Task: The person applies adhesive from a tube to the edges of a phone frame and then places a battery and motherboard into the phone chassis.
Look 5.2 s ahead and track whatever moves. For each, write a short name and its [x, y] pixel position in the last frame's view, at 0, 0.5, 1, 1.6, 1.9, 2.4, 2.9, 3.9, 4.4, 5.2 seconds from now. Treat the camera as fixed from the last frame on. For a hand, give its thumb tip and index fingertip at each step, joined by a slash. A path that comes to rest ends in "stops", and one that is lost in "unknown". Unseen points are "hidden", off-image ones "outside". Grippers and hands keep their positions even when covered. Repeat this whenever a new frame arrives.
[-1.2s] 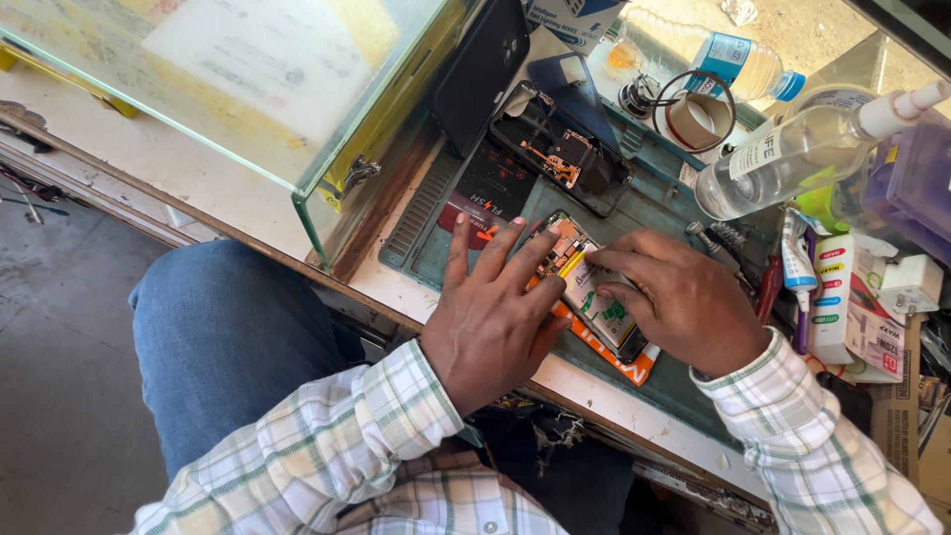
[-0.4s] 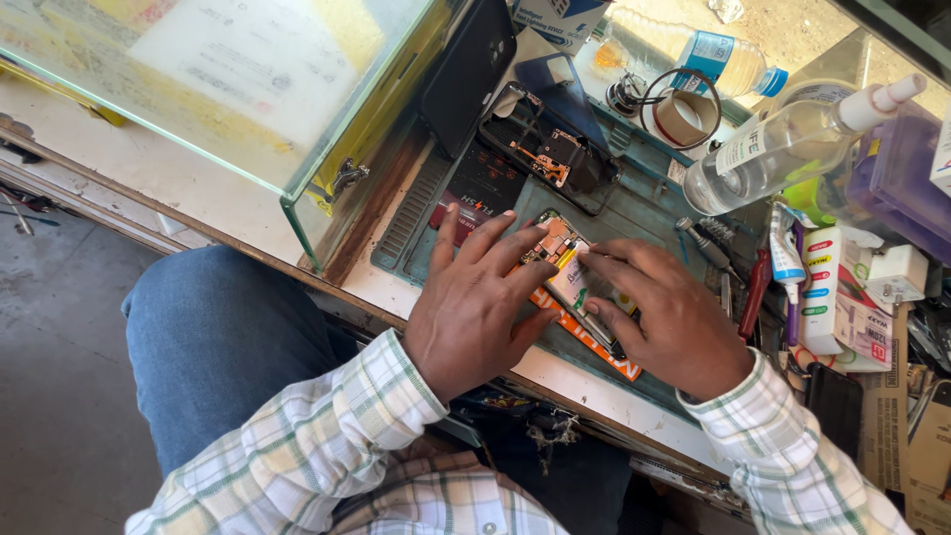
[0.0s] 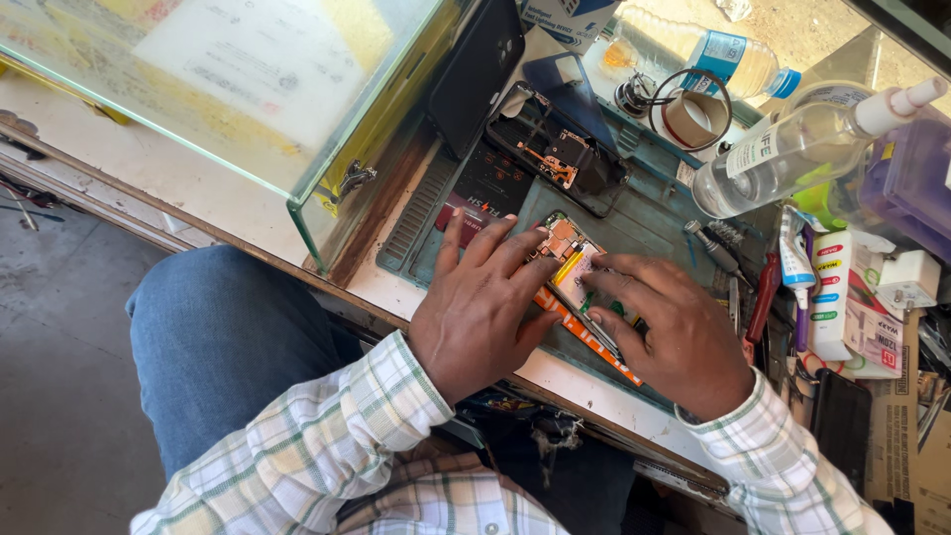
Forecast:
left hand: [551, 321]/[551, 257] [553, 327]/[556, 273] [550, 316]/[540, 202] [553, 319]/[545, 203] [551, 316]/[543, 206] [551, 317]/[542, 218] [556, 314]/[545, 216] [565, 315]/[551, 221] [560, 302]/[546, 221] [561, 313]/[548, 213]
right hand: [594, 313]/[589, 273] [594, 321]/[604, 269] [578, 337]/[610, 243] [588, 332]/[612, 247] [577, 342]/[613, 248] [664, 313]/[669, 303] [695, 344]/[688, 320] [657, 378]/[668, 361] [647, 385]/[654, 381] [649, 374]/[654, 361]

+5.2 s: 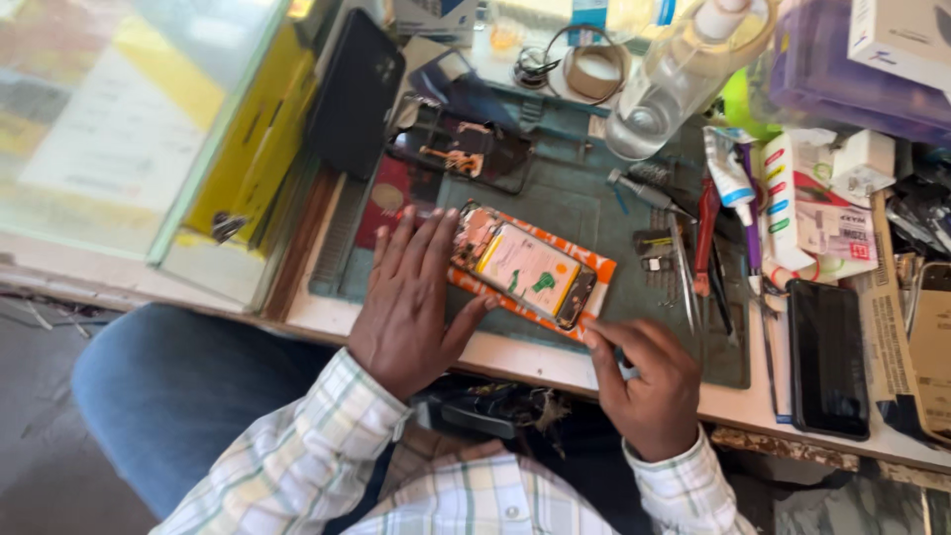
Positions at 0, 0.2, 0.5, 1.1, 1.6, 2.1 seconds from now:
left hand: [488, 299]/[446, 211] [489, 295]/[445, 208] [491, 305]/[448, 217] [491, 300]/[438, 216] [481, 311]/[445, 216] [450, 284]/[432, 214]
right hand: [595, 335]/[595, 321] [600, 329]/[601, 316] [612, 330]/[615, 321] [599, 340]/[603, 330] [616, 285]/[622, 278] [531, 168]/[533, 154]

